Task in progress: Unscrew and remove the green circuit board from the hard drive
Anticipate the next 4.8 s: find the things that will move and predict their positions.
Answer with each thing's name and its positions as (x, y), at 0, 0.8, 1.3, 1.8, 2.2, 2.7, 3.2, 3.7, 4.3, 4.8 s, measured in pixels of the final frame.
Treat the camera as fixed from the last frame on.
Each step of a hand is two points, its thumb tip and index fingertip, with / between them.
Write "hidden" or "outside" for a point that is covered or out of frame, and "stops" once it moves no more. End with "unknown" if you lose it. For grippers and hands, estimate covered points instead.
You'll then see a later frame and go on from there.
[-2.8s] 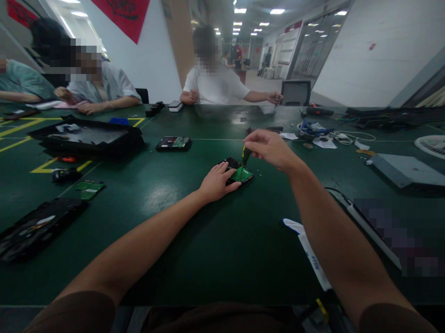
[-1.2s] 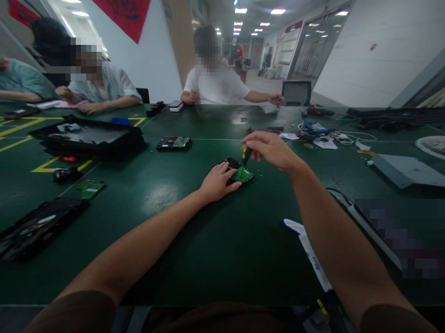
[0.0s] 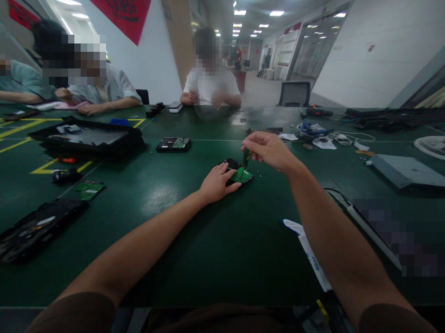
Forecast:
yellow and black screwdriver: (246, 156) (245, 156) (245, 158) (245, 155) (246, 156) (246, 156) (245, 158) (252, 148) (263, 164) (264, 168)
right hand: (242, 142)/(245, 146) (241, 148)/(243, 145) (240, 151)/(241, 147) (244, 142)/(240, 147) (242, 143)/(245, 150) (243, 144)/(240, 145) (239, 152)/(242, 146) (245, 146)/(248, 139) (260, 170)/(258, 169) (261, 177)/(261, 176)

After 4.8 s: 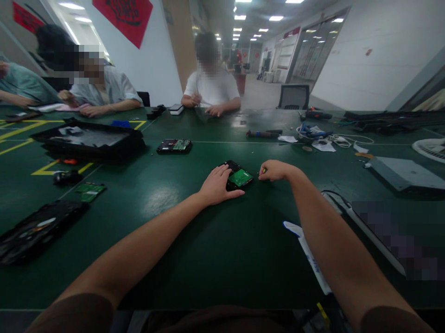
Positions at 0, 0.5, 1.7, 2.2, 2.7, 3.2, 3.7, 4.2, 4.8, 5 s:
yellow and black screwdriver: (264, 170) (265, 168) (260, 162) (250, 168) (246, 172) (245, 172) (245, 172) (246, 172) (248, 172) (249, 174)
right hand: (261, 178)/(261, 178) (264, 175)/(263, 176) (257, 167)/(256, 168) (247, 175)/(244, 175) (241, 178)/(239, 178) (241, 179)/(238, 179) (240, 179)/(237, 179) (241, 178)/(239, 178) (241, 183)/(241, 177) (245, 191)/(241, 176)

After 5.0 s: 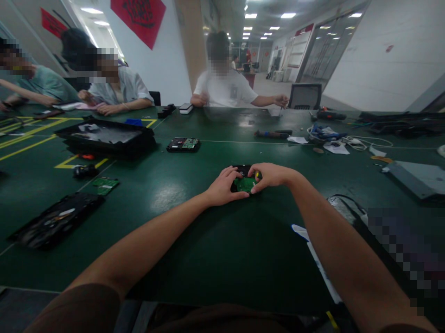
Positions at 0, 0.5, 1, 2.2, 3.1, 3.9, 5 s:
yellow and black screwdriver: (258, 175) (257, 177) (265, 167) (257, 153) (254, 157) stops
right hand: (253, 192)/(249, 177) (255, 193)/(250, 178) (263, 176)/(256, 166) (251, 156)/(255, 146) (248, 158)/(250, 148) (252, 148)/(243, 147) (251, 144)/(248, 150)

